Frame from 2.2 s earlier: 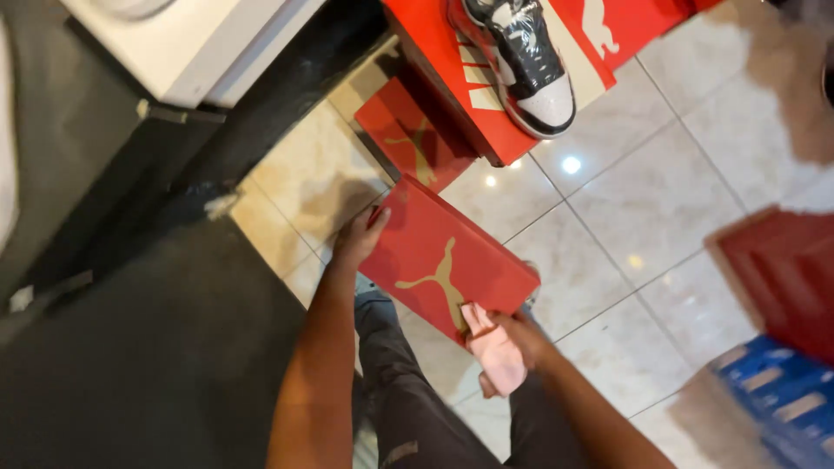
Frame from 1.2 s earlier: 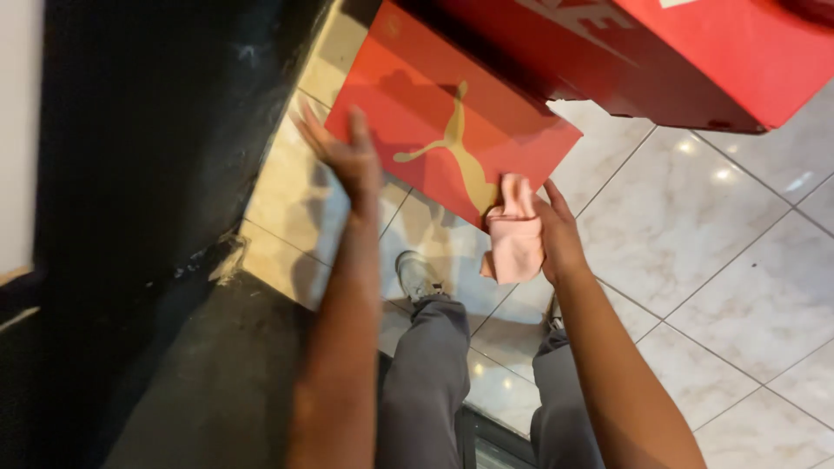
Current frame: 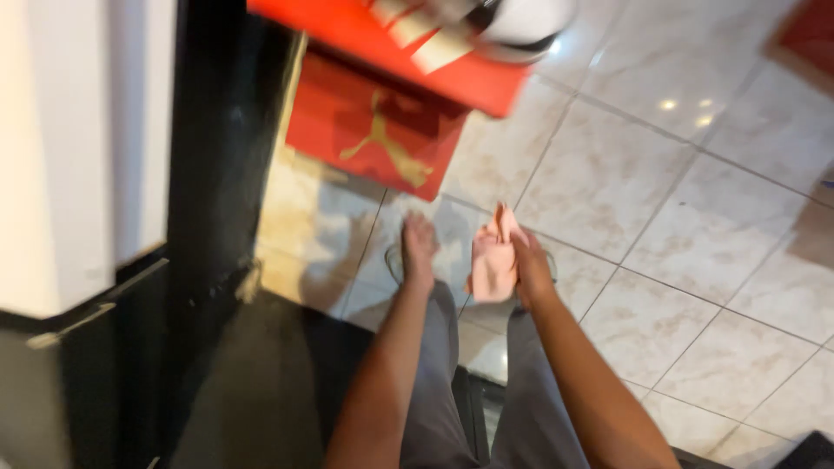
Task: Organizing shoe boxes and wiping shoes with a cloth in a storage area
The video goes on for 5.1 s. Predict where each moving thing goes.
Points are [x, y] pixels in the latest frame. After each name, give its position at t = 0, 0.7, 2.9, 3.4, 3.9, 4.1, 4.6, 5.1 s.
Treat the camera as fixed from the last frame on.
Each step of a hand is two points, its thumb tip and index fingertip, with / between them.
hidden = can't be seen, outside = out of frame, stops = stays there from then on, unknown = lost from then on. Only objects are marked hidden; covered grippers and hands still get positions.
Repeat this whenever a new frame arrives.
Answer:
pink cloth: [494, 257] outside outside outside outside outside outside [743, 103]
left hand: [406, 215]/[410, 213] outside/[833, 468] outside outside outside outside outside outside
right hand: [512, 231]/[514, 222] outside outside outside outside outside outside [763, 121]/[745, 107]

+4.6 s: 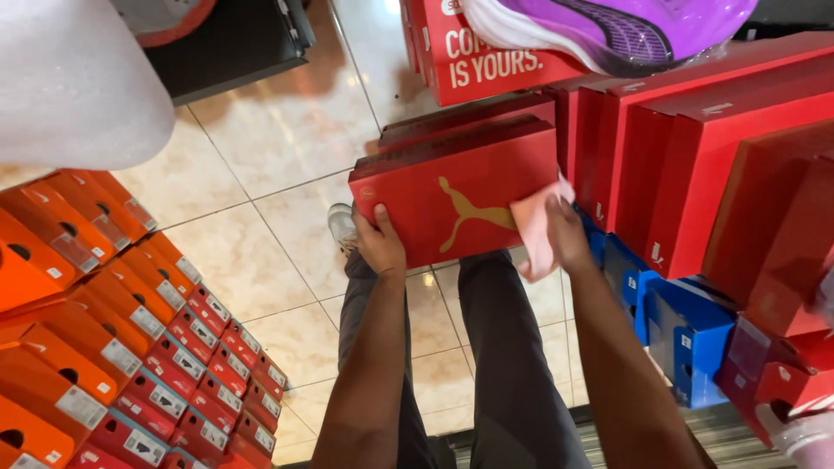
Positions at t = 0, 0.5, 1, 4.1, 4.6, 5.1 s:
pink cloth: [538, 229] [410, 261] [412, 291] [498, 319] [529, 316] [555, 287]
red Puma shoe box: [457, 195] [462, 180] [480, 197] [491, 286] [469, 250] [464, 255]
left hand: [378, 204]/[356, 198] [385, 206]/[360, 198] [410, 306]/[411, 277] [415, 354]/[414, 336] [381, 280]/[387, 269] [396, 248]/[375, 236]
right hand: [544, 194]/[548, 193] [436, 259]/[417, 258] [464, 264]/[443, 260] [518, 339]/[494, 318] [551, 319]/[552, 292] [534, 253]/[548, 251]

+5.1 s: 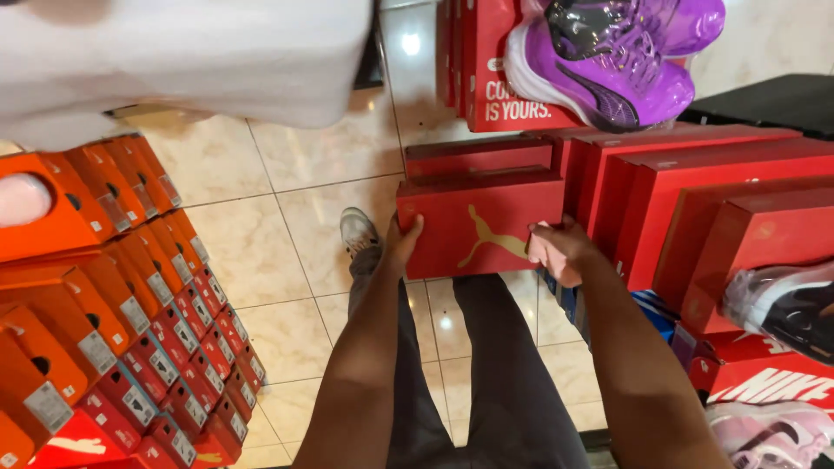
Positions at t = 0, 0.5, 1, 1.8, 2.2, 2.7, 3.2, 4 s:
pink cloth: [550, 253] [562, 431] outside outside outside outside outside outside
red Puma shoe box: [480, 225] [471, 357] outside outside outside [176, 464] [170, 448] [165, 440]
left hand: [427, 209]/[404, 205] [386, 355]/[364, 312] outside outside outside outside outside outside/[247, 468]
right hand: [538, 223]/[547, 226] [560, 393]/[556, 379] outside outside outside outside outside/[214, 468] outside

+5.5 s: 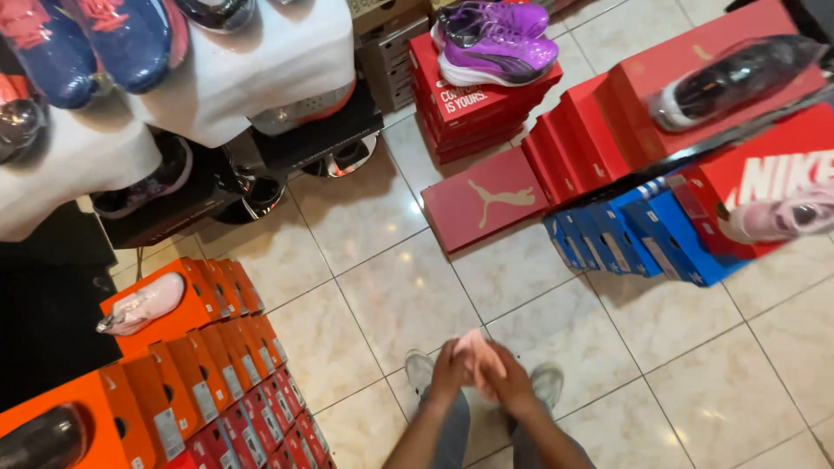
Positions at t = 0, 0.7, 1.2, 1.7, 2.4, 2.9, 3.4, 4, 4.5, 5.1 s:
pink cloth: [477, 358] [461, 215] [452, 190] [413, 210] [450, 226] [513, 190] [471, 254] [462, 219] [414, 244] [406, 237]
red Puma shoe box: [485, 199] [485, 199] [485, 199] [485, 199] [485, 199] [485, 199] [485, 199] [485, 199] [485, 199] [468, 217]
left hand: [461, 353]/[462, 341] [438, 230]/[422, 219] [437, 232]/[418, 221] [438, 231]/[422, 223] [434, 236]/[418, 226] [432, 234]/[414, 223] [432, 233]/[413, 221] [461, 237]/[451, 223] [418, 233]/[420, 240] [424, 229]/[409, 230]
right hand: [487, 366]/[487, 342] [456, 235]/[459, 212] [430, 196]/[442, 191] [408, 208]/[412, 202] [458, 244]/[453, 222] [506, 198]/[514, 202] [455, 250]/[448, 254] [469, 229]/[459, 231] [475, 243]/[481, 215] [470, 243]/[479, 214]

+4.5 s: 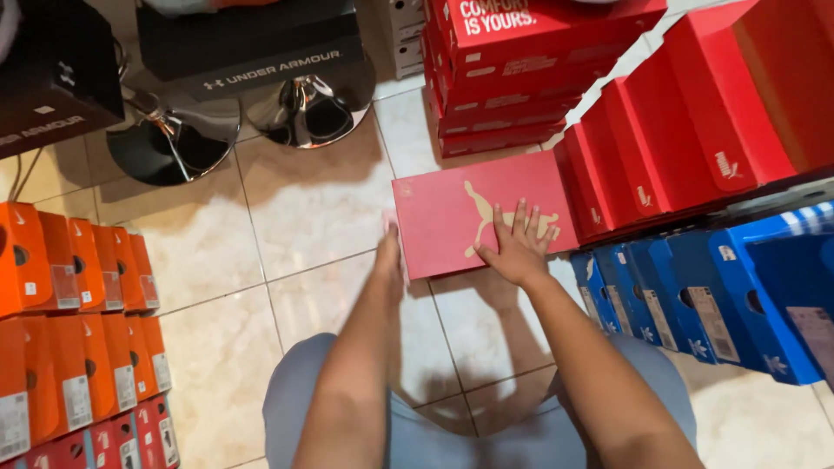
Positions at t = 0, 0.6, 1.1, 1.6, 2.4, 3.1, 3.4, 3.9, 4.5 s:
pink cloth: [392, 237] [385, 227] [386, 232] [385, 217] [422, 295] [569, 292] [562, 311] [555, 325] [550, 305]
red Puma shoe box: [483, 212] [478, 212] [477, 212] [475, 210] [505, 247] [513, 269] [509, 264] [511, 268] [505, 276]
left hand: [398, 220]/[403, 232] [411, 218]/[392, 218] [397, 223]/[388, 223] [403, 214]/[390, 211] [425, 272]/[424, 277] [544, 320]/[565, 294] [556, 351]/[598, 336] [559, 358]/[591, 343] [556, 329]/[576, 306]
right hand: [480, 248]/[496, 209] [474, 247]/[492, 207] [535, 213]/[565, 196] [535, 214]/[552, 200] [664, 238]/[622, 235] [640, 337]/[646, 302] [632, 338]/[636, 301] stops

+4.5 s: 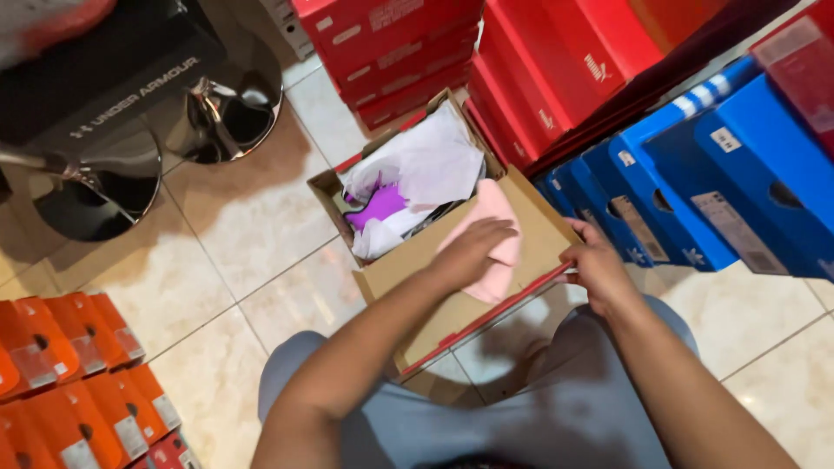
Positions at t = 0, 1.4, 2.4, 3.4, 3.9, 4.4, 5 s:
pink cloth: [487, 241] [357, 238] [336, 321] outside outside outside outside
red Puma shoe box: [437, 224] [434, 168] [414, 242] outside outside outside outside
left hand: [499, 263]/[511, 236] [363, 213]/[337, 200] [354, 275]/[335, 263] outside outside outside outside
right hand: [567, 253]/[569, 219] [498, 176]/[503, 139] [469, 236]/[497, 205] outside outside outside outside

